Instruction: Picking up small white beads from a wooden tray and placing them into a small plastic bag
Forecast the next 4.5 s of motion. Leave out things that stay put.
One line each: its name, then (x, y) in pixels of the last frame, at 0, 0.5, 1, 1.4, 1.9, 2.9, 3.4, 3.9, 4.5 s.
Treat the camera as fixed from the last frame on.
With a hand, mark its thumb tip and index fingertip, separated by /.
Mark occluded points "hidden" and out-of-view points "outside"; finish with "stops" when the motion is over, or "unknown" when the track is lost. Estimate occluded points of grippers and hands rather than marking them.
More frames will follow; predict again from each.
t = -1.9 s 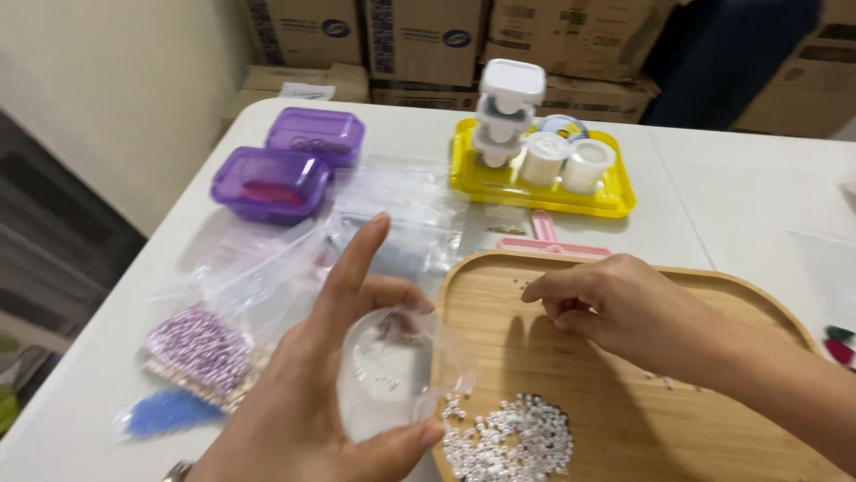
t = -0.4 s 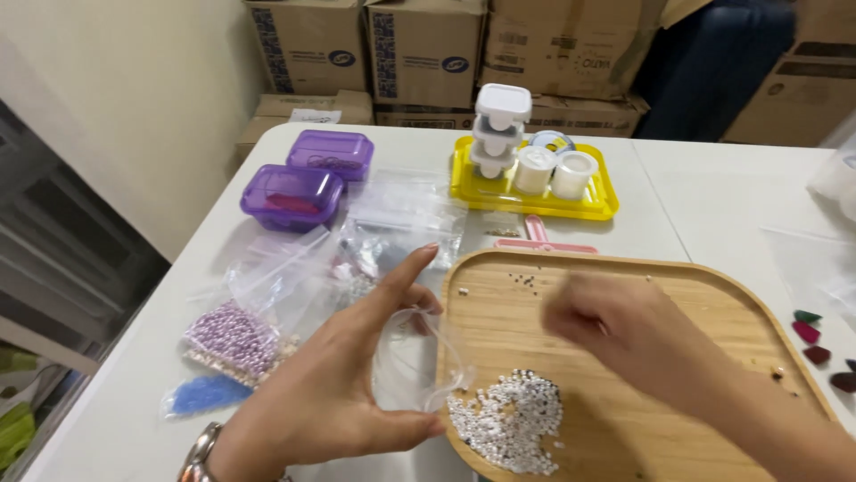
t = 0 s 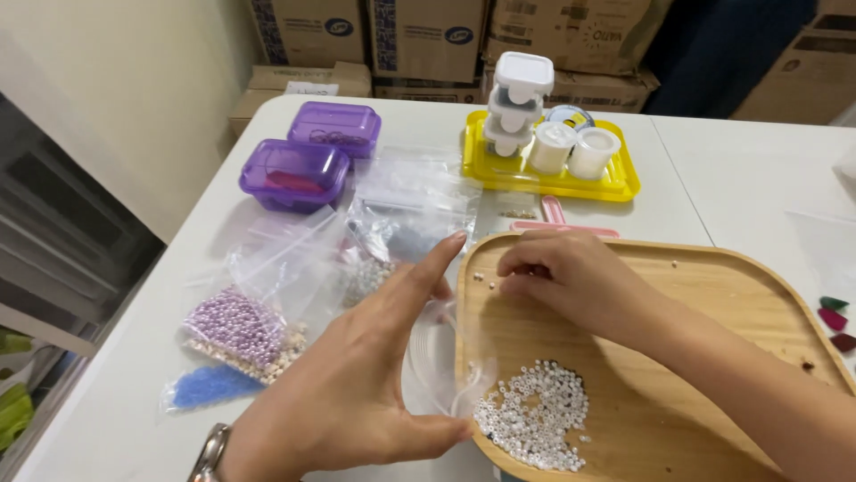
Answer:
small clear plastic zip bag: (443, 364) (461, 385) (482, 396) (478, 394) (479, 402) (496, 435) (505, 444) (507, 414) (524, 414)
left hand: (467, 430)/(459, 234) (464, 457)/(483, 256) (491, 470)/(507, 265) (485, 467)/(505, 266) (495, 471)/(503, 263) outside/(495, 298) outside/(520, 318) (555, 477)/(535, 330) (551, 469)/(537, 336)
right hand: (503, 286)/(508, 288) (602, 453)/(595, 457) (601, 426)/(603, 432) (645, 353)/(643, 359) (588, 460)/(579, 460) (595, 478)/outside (586, 469)/(586, 477) (595, 417)/(600, 429) (693, 453)/(681, 452)

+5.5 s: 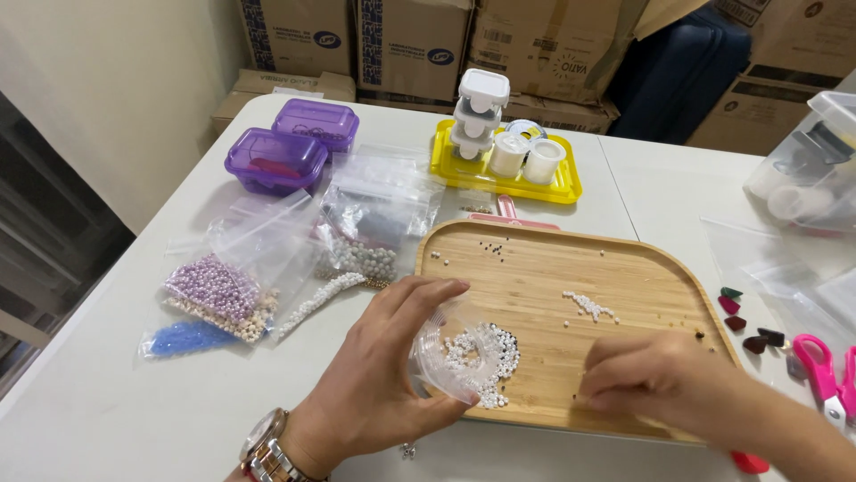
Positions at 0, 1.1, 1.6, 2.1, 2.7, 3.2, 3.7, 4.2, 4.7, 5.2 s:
small clear plastic zip bag: (451, 355) (453, 357) (453, 360) (428, 326) (431, 327) (432, 328) (440, 316) (442, 325) (427, 326) (415, 315)
left hand: (470, 398)/(465, 287) (470, 403)/(470, 292) (475, 408)/(471, 290) (443, 376)/(426, 254) (406, 338)/(415, 312) (420, 344)/(412, 291) (431, 341)/(424, 279) (454, 358)/(437, 264) (451, 374)/(420, 255) (439, 357)/(408, 241)
right hand: (595, 393)/(592, 397) (607, 377)/(592, 320) (553, 344)/(554, 266) (587, 290)/(584, 222) (573, 322)/(562, 263) (607, 343)/(605, 323) (570, 386)/(576, 396) (593, 405)/(577, 379) (551, 357)/(533, 310) (501, 237)/(499, 241)

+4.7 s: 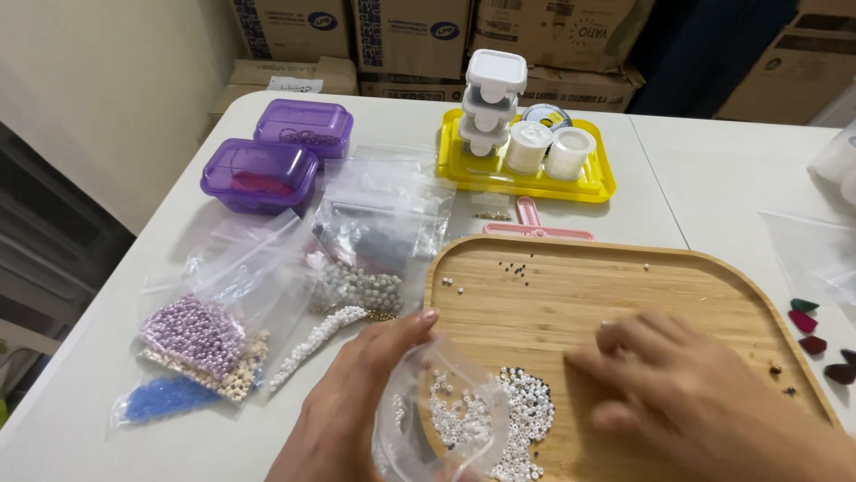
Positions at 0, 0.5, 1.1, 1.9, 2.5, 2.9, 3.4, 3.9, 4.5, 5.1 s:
small clear plastic zip bag: (440, 412) (424, 402) (437, 414) (436, 413) (439, 416) (440, 417) (464, 439) (461, 430) (459, 432) (443, 459)
left hand: (474, 474)/(428, 317) (457, 458)/(412, 302) (466, 470)/(426, 310) (460, 468)/(423, 307) (462, 467)/(427, 309) (467, 472)/(428, 311) outside/(455, 318) outside/(445, 316) outside/(449, 322) outside/(437, 315)
right hand: (593, 416)/(568, 352) (525, 262)/(523, 264) (544, 477)/(528, 465) (607, 452)/(592, 457) (577, 472)/(562, 465) (556, 473)/(558, 467) (526, 425)/(517, 393) (547, 467)/(549, 459) (557, 461)/(565, 459) (564, 450)/(543, 406)

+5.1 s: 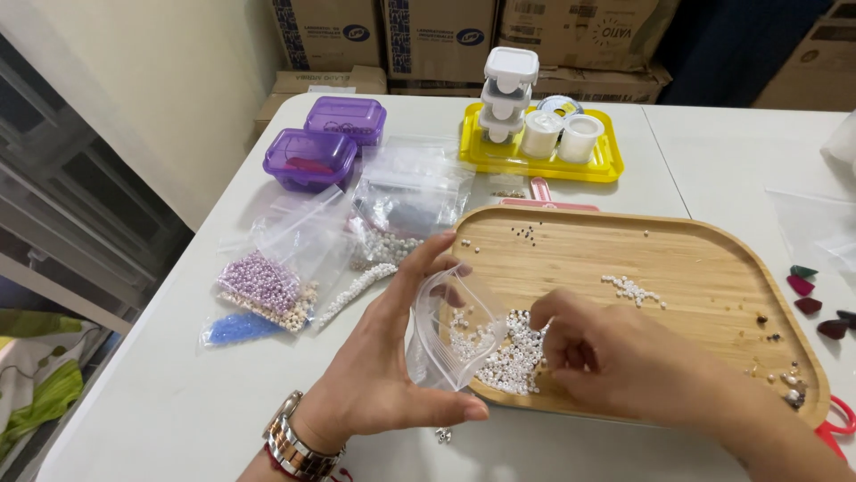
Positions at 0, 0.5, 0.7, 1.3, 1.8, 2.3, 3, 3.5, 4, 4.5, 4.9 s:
small clear plastic zip bag: (453, 333) (455, 321) (453, 320) (445, 319) (431, 311) (413, 294) (448, 327) (455, 336) stops
left hand: (484, 413)/(450, 236) (482, 380)/(460, 251) (478, 376)/(457, 250) (471, 372)/(448, 246) (463, 364)/(438, 239) (443, 346)/(413, 224) (458, 384)/(458, 257) (478, 416)/(462, 250) (475, 404)/(463, 256) stops
right hand: (561, 374)/(543, 337) (559, 364)/(553, 354) (566, 408)/(550, 378) (591, 385)/(583, 378) (552, 272)/(529, 241) (480, 241)/(450, 215) (530, 388)/(498, 346) (533, 335)/(497, 268) (538, 382)/(542, 376) (543, 362)/(531, 337) (545, 328)/(538, 305)

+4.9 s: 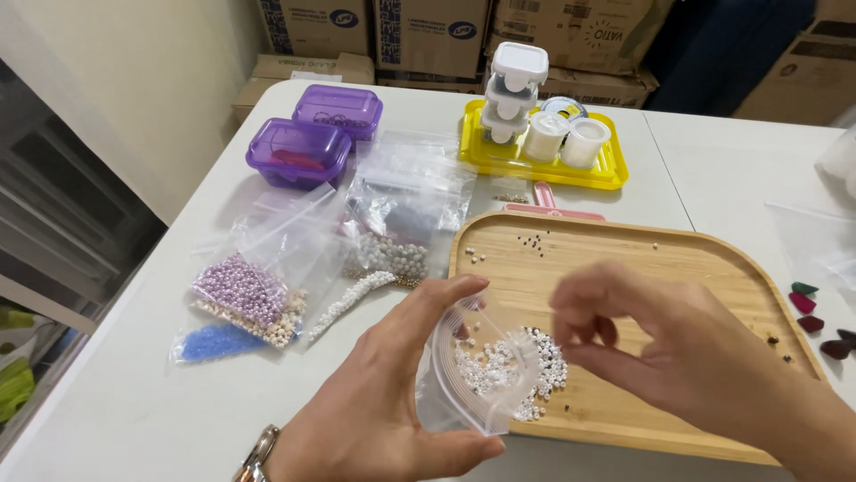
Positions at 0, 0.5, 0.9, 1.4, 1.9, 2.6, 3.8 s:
small clear plastic zip bag: (473, 371) (471, 363) (469, 356) (464, 353) (462, 350) (491, 360) (480, 352)
left hand: (494, 447)/(484, 279) (493, 438)/(478, 277) (485, 433)/(472, 275) (480, 425)/(468, 271) (479, 418)/(468, 270) (511, 432)/(489, 265) (498, 422)/(474, 261)
right hand: (563, 355)/(557, 331) (587, 409)/(567, 375) (585, 401)/(550, 361) (550, 239)/(524, 196) (580, 370)/(566, 365) (538, 344)/(536, 256) (573, 390)/(545, 330)

